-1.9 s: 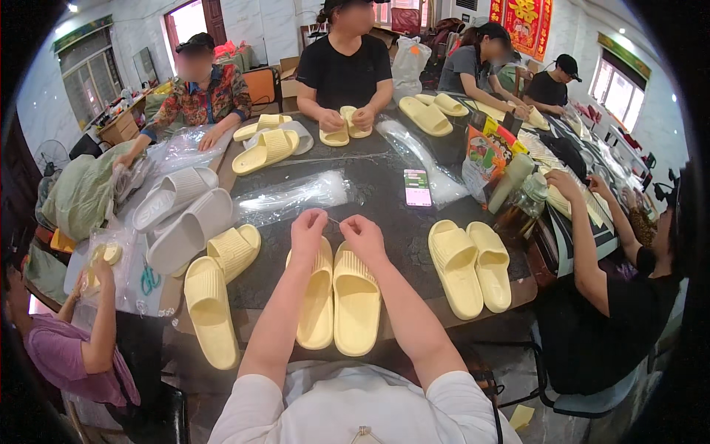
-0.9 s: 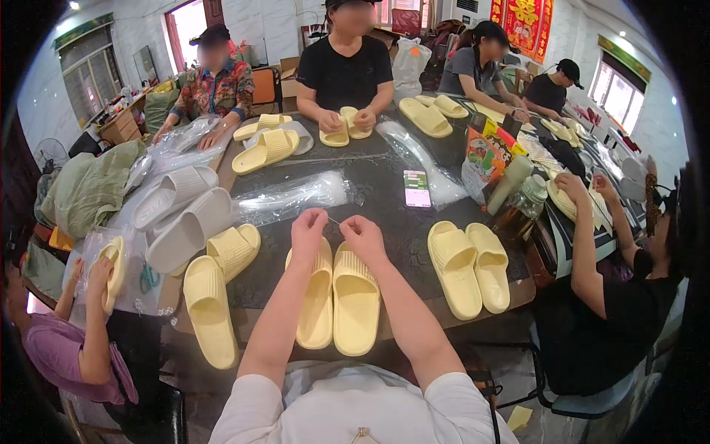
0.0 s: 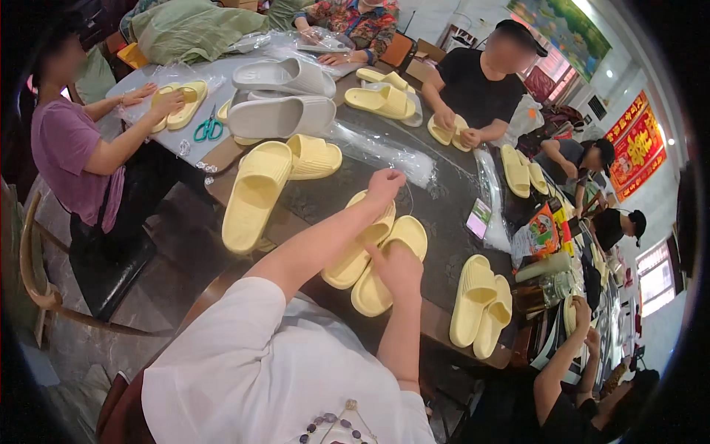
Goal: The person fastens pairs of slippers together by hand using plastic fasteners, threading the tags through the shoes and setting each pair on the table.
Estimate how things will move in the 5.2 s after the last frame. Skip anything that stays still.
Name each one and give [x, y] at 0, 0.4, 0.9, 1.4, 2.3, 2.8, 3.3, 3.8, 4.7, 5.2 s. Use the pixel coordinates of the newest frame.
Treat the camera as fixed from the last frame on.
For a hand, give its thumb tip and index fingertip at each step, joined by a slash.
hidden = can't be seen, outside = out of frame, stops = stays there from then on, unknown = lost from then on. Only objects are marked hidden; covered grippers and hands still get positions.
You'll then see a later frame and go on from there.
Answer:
yellow slipper: [354, 249] [354, 249] [363, 239] [492, 300] stops
yellow slipper: [390, 264] [391, 259] [404, 262] [523, 306] [515, 312] [515, 312] [515, 312] [515, 312] [515, 312] hidden
yellow slipper: [255, 194] [255, 194] [257, 186] [299, 181] [350, 201] [359, 227] stops
yellow slipper: [308, 158] [308, 158] [308, 158] [308, 158] [398, 256] [400, 259] [404, 250] stops
thin clear plastic fastener: [408, 191] hidden hidden hidden hidden hidden hidden [421, 199] [416, 200] [411, 199]
left hand: [404, 177]/[403, 178] [403, 195]/[403, 169] [279, 204]/[273, 165] [309, 209]/[310, 159] [371, 229]/[374, 182] [376, 240]/[379, 207] [388, 237]/[397, 231] [398, 196]/[401, 192] [406, 199]/[406, 195] [406, 197]/[406, 194]
right hand: [368, 246]/[388, 257] [374, 234]/[386, 248] [385, 245]/[395, 258] [508, 309]/[512, 316] [415, 260]/[454, 234] [420, 260]/[441, 237] [432, 210]/[432, 198] [435, 212]/[432, 199] [423, 206]/[420, 204] [413, 207]/[412, 205]

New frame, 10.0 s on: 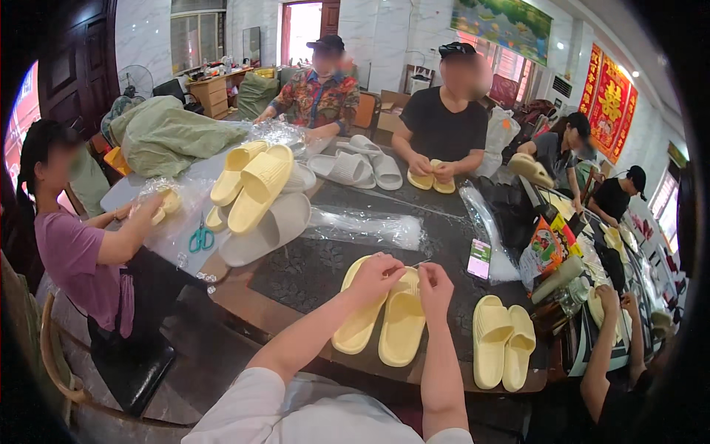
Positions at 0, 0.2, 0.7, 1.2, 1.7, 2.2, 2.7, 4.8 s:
left hand: [403, 272]/[401, 270] [403, 272]/[401, 270] [401, 272]/[398, 271] [401, 273]/[398, 271] [400, 272]/[398, 270] [402, 273]/[400, 270] [405, 271]/[403, 264] outside

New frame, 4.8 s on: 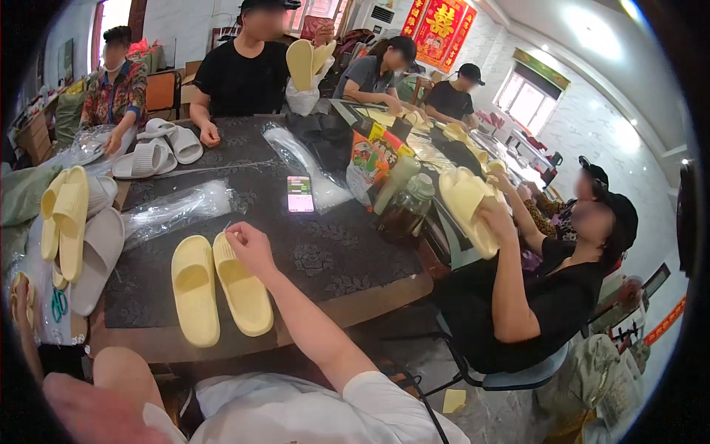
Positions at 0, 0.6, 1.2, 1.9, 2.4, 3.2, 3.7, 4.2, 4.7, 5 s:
thin clear plastic fastener: [227, 228] [229, 227] [230, 227] [230, 230] [231, 232] [228, 231] [228, 233] [222, 241] [229, 231] [230, 231]
left hand: outside [229, 286]/[259, 265] [340, 389]/[444, 334] [274, 367]/[329, 282] [222, 246]/[218, 234] [217, 244]/[216, 241] stops

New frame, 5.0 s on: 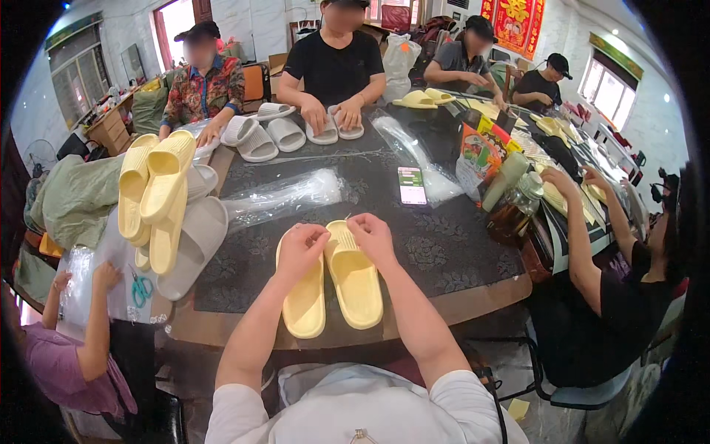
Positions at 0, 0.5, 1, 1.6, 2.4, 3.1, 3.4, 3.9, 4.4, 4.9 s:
yellow slipper: [303, 286] [303, 286] [303, 286] [303, 286] [297, 288] [448, 269] [447, 264] [450, 270] stops
yellow slipper: [354, 275] [354, 275] [354, 275] [354, 275] [352, 268] [481, 255] [482, 260] stops
yellow slipper: [136, 178] [136, 178] [136, 178] [136, 178] [123, 161] [278, 295] [308, 290] [313, 291] stops
yellow slipper: [167, 175] [167, 175] [167, 175] [167, 175] [156, 135] [334, 282] [355, 267] [359, 274] stops
thin clear plastic fastener: [343, 221] [341, 219] [340, 219] [344, 233] hidden hidden hidden hidden [349, 206] [325, 215]
left hand: [326, 237]/[324, 233] [327, 236]/[324, 232] [326, 235]/[323, 231] [199, 206]/[190, 195] [159, 139]/[139, 135] [340, 313]/[310, 270] [364, 300]/[335, 260] [306, 270]/[299, 254] [334, 232]/[332, 229] [312, 210]/[313, 209]
right hand: [346, 224]/[347, 223] [343, 227]/[345, 226] [343, 230]/[346, 227] [336, 243]/[341, 241] [304, 306]/[313, 275] [447, 264]/[464, 249] [441, 268]/[453, 253] [356, 238]/[356, 230] [355, 210]/[353, 206] [338, 231]/[345, 224]

